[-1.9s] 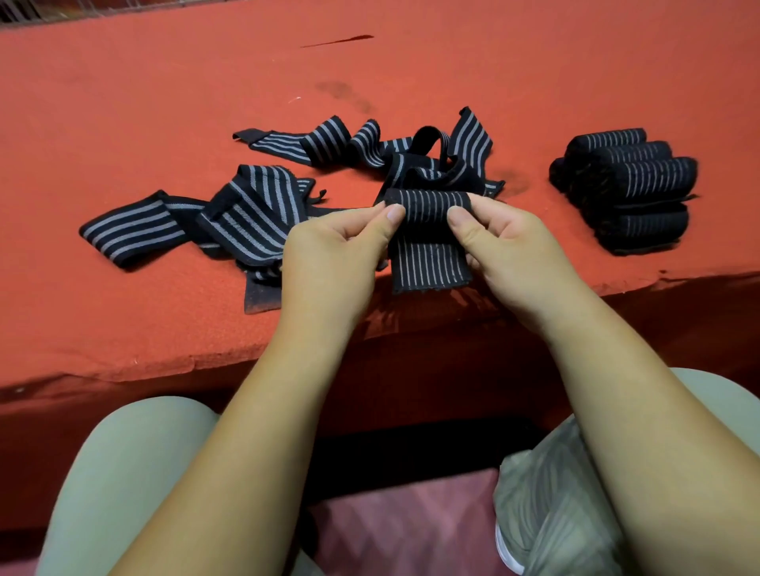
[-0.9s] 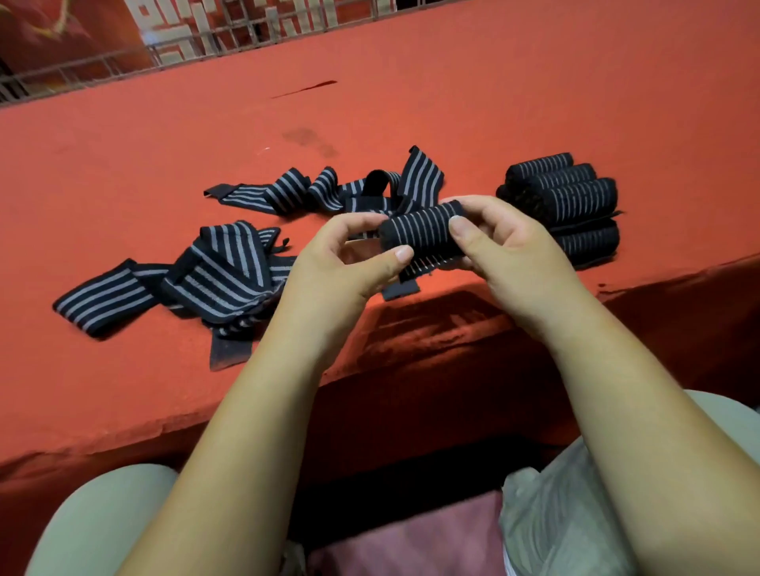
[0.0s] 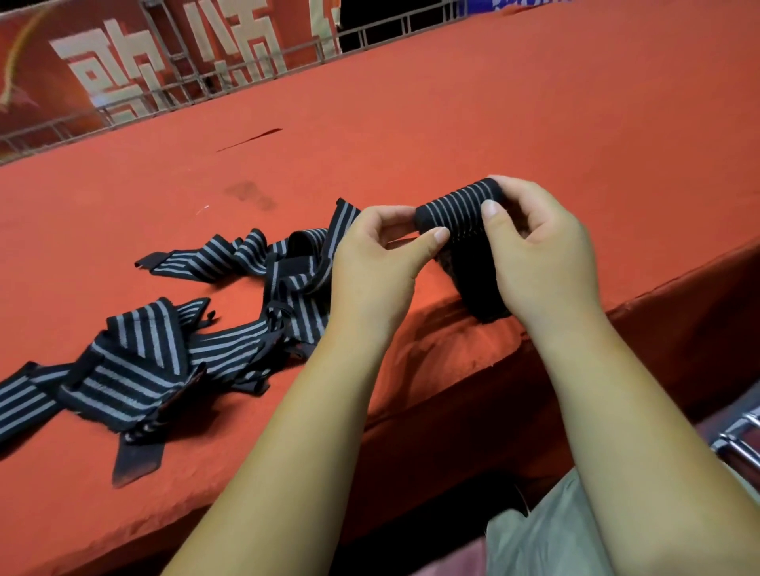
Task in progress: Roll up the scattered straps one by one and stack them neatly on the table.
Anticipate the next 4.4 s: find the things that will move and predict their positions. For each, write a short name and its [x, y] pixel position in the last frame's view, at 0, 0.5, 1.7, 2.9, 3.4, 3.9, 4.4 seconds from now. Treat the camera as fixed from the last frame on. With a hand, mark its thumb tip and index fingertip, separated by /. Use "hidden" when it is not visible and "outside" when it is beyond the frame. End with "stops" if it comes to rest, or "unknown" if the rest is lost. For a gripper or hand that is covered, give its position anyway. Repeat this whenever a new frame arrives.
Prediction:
rolled black strap with thin stripes: [458, 210] [482, 211] [495, 210] stops
black strap with gray stripes: [303, 291] [303, 291] [303, 291] [303, 291] [303, 291] [316, 282] [280, 276]
left hand: [438, 236]/[416, 217] [465, 222]/[453, 213] [264, 299]/[267, 290] [85, 411]/[110, 365] [208, 376]/[193, 343] [301, 304]/[295, 264] [234, 291]/[243, 299]
right hand: [496, 205]/[483, 182] [514, 210]/[502, 192] [383, 246]/[367, 242] [253, 334]/[237, 340] [296, 301]/[280, 309] [357, 298]/[343, 259] [339, 310]/[332, 310]

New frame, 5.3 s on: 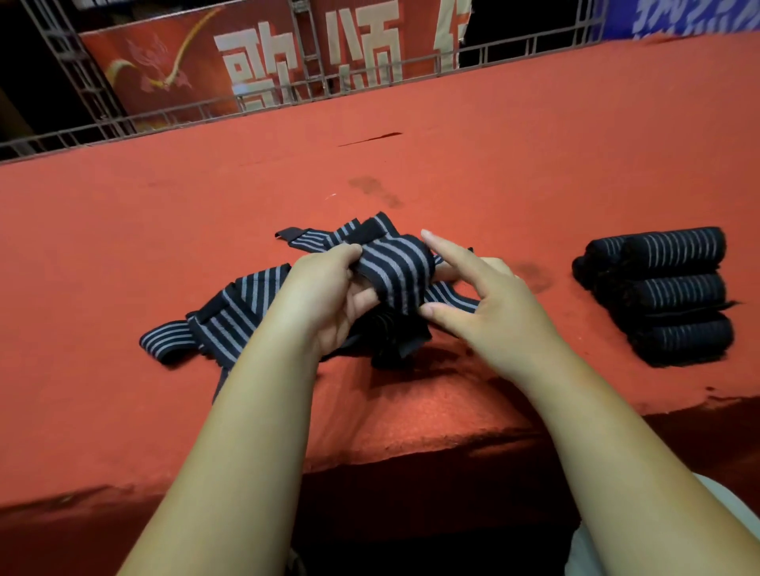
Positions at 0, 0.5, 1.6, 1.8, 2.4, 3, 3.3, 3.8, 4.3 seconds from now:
black strap with gray stripes: [395, 271] [454, 243] [562, 413] [557, 353] [553, 326] [573, 359] [571, 374] stops
black strap with gray stripes: [451, 297] [451, 297] [451, 297] [451, 297] [451, 297] [451, 297] [419, 281] [482, 251] [478, 283]
black strap with gray stripes: [338, 238] [338, 238] [338, 238] [338, 238] [338, 238] [338, 238] [338, 238] [338, 238] [354, 245]
left hand: [363, 251]/[389, 252] [391, 245]/[411, 269] [482, 329]/[497, 341] [490, 317]/[503, 310] [489, 271]/[490, 254] [480, 347]/[468, 333] [467, 322]/[473, 323] [437, 252]/[455, 247] [399, 274]/[412, 258]
right hand: [425, 310]/[427, 230] [494, 242]/[487, 241] [587, 213]/[569, 209] [564, 228]/[543, 225] [527, 239]/[519, 215] [510, 305]/[500, 291] [498, 327]/[499, 298] [482, 280]/[498, 226] [520, 246]/[512, 272]

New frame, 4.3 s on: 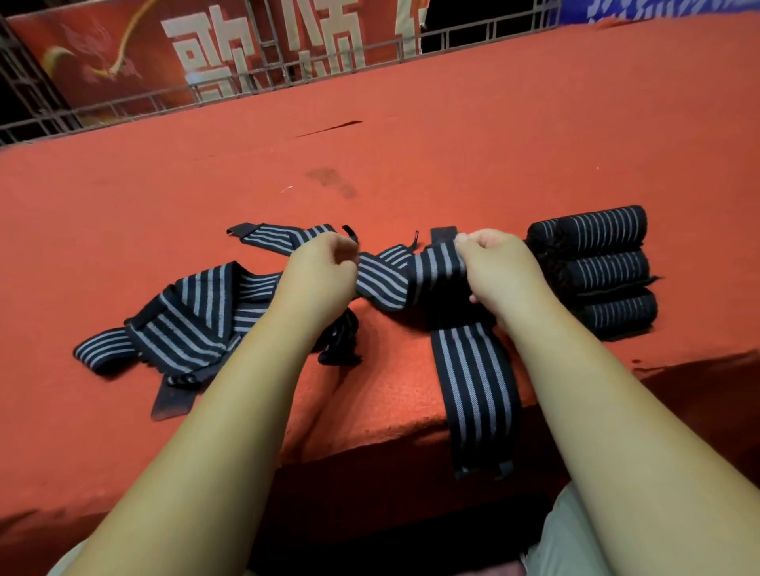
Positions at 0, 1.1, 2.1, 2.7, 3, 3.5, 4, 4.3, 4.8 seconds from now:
black strap with gray stripes: [416, 273] [425, 325] [427, 322] [415, 314] [429, 331] [439, 344] [458, 355] [457, 339] [455, 340]
black strap with gray stripes: [303, 240] [335, 246] [294, 252] stops
left hand: [341, 267]/[356, 250] [311, 244]/[304, 237] [372, 247]/[368, 242] [358, 238]/[358, 247] [349, 197]/[334, 210] [355, 204]/[347, 213] [394, 238]/[393, 235] [414, 227]/[407, 225] [431, 238]/[431, 237]
right hand: [459, 233]/[453, 259] [438, 308]/[460, 318] [439, 282]/[438, 298] [490, 326]/[464, 323] [471, 310]/[454, 342] [461, 351]/[482, 388] [466, 371]/[485, 361] [460, 331]/[482, 355] [477, 279]/[479, 273]

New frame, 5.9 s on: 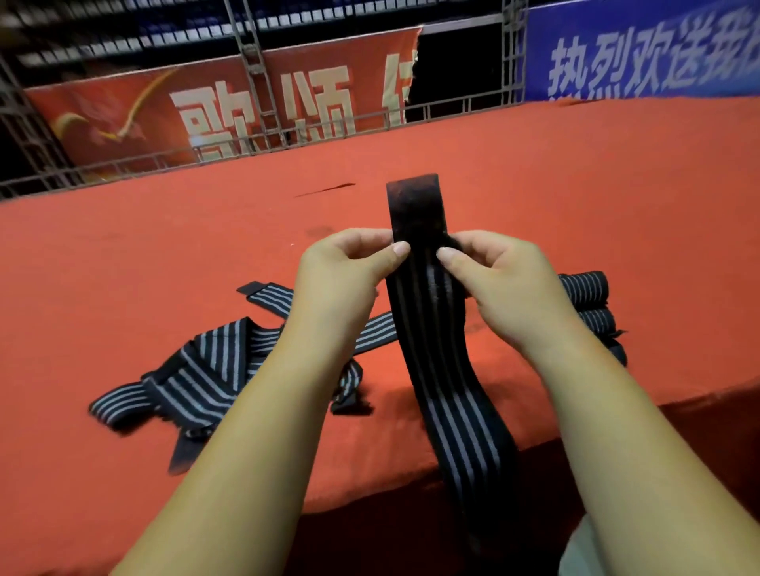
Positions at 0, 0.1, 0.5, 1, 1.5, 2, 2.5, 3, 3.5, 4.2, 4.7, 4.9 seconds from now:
black strap with gray stripes: [445, 362] [429, 360] [312, 384] [241, 456] [319, 421] [343, 444] [338, 438] [336, 434] [340, 421] [343, 427] stops
black strap with gray stripes: [437, 356] [420, 354] [300, 378] [217, 459] [300, 423] [327, 444] [324, 443] [319, 441] [326, 426] stops
left hand: [399, 245]/[400, 240] [377, 237]/[376, 229] [234, 260]/[246, 232] [151, 318]/[168, 302] [249, 351]/[266, 333] [280, 357]/[292, 341] [279, 356]/[293, 346] [279, 368]/[279, 352] [301, 390]/[302, 371] [283, 377]/[287, 353] [273, 390]/[288, 362] [277, 373]/[281, 365]
right hand: [447, 251]/[432, 244] [429, 241]/[406, 231] [314, 252]/[272, 222] [233, 299]/[201, 310] [313, 338]/[288, 310] [348, 348]/[314, 346] [330, 372]/[326, 331] [327, 395]/[315, 396] [328, 370]/[318, 364] [340, 383]/[327, 396] [325, 375]/[313, 380] [332, 378]/[322, 366]

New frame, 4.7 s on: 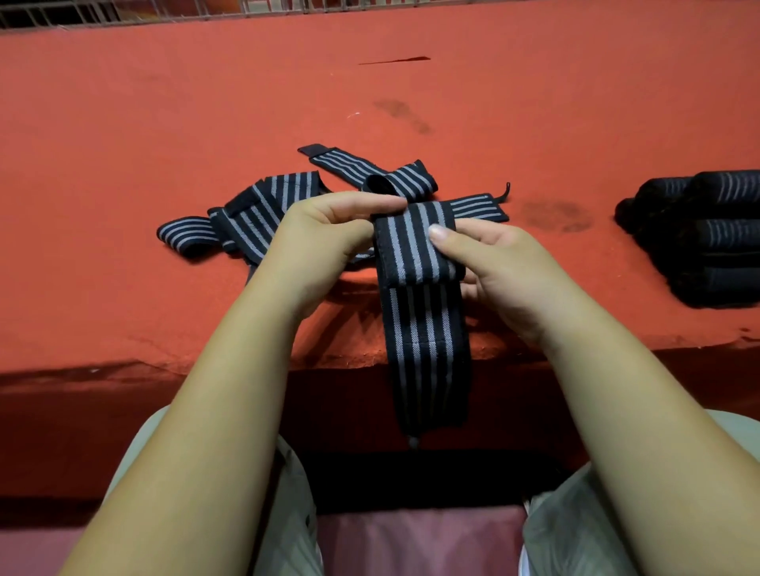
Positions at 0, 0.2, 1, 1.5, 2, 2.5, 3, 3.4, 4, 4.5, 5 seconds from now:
black strap with gray stripes: [427, 297] [428, 296] [430, 285] [436, 282] [436, 277] [442, 273] [448, 276] [446, 277] [450, 274] [445, 289] [446, 277]
black strap with gray stripes: [422, 293] [423, 292] [426, 281] [433, 279] [432, 276] [439, 272] [444, 276] [442, 277] [446, 274] [443, 289] [440, 279]
left hand: [374, 237]/[397, 208] [382, 219]/[384, 212] [390, 230]/[401, 197] [398, 237]/[396, 195] [407, 254]/[408, 229] [406, 243]/[416, 225] [406, 251]/[414, 235] [418, 259]/[420, 232] [402, 248]/[414, 257] [419, 262]/[427, 244] [420, 254]/[409, 217]
right hand: [437, 229]/[417, 236] [441, 237]/[427, 224] [432, 226]/[464, 171] [440, 234]/[463, 178] [439, 226]/[434, 219] [461, 232]/[448, 243] [460, 237]/[447, 241] [455, 250]/[453, 228] [464, 246]/[460, 216] [481, 238]/[453, 220] [467, 257]/[448, 236]

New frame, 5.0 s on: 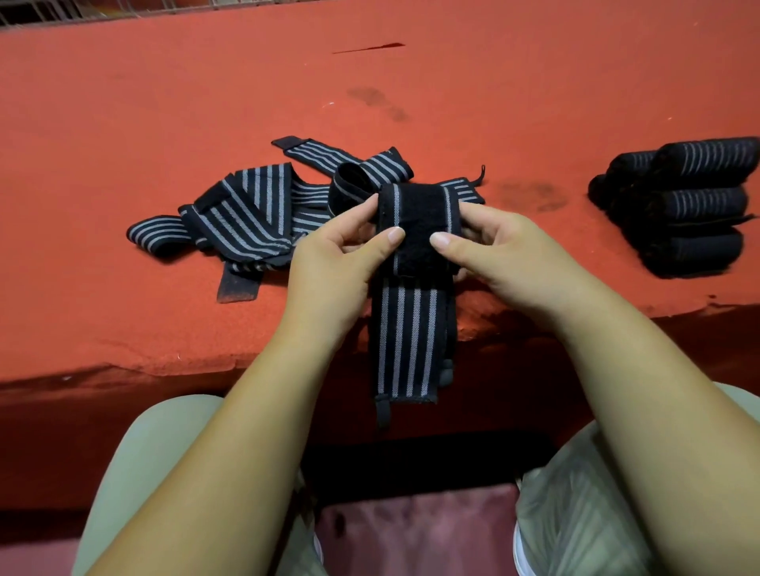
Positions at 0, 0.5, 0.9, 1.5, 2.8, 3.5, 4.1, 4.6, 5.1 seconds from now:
black strap with gray stripes: [422, 261] [444, 236] [445, 241] [448, 239] [433, 229] [420, 246] [423, 246] [423, 226] [426, 232]
black strap with gray stripes: [416, 264] [436, 242] [440, 245] [445, 245] [431, 235] [416, 246] [421, 246] [420, 226] [425, 232]
left hand: [394, 240]/[382, 203] [395, 252]/[400, 234] [407, 257]/[409, 238] [417, 246]/[421, 227] [395, 238]/[400, 236] [392, 221]/[415, 234] [403, 224]/[419, 217] [399, 237]/[379, 192] [408, 241]/[391, 187]
right hand: [441, 240]/[422, 220] [465, 213]/[449, 203] [469, 215]/[443, 210] [462, 223]/[443, 207] [447, 241]/[449, 210] [447, 238]/[427, 221] [435, 256]/[418, 229] [438, 245]/[446, 194] [437, 253]/[434, 197]

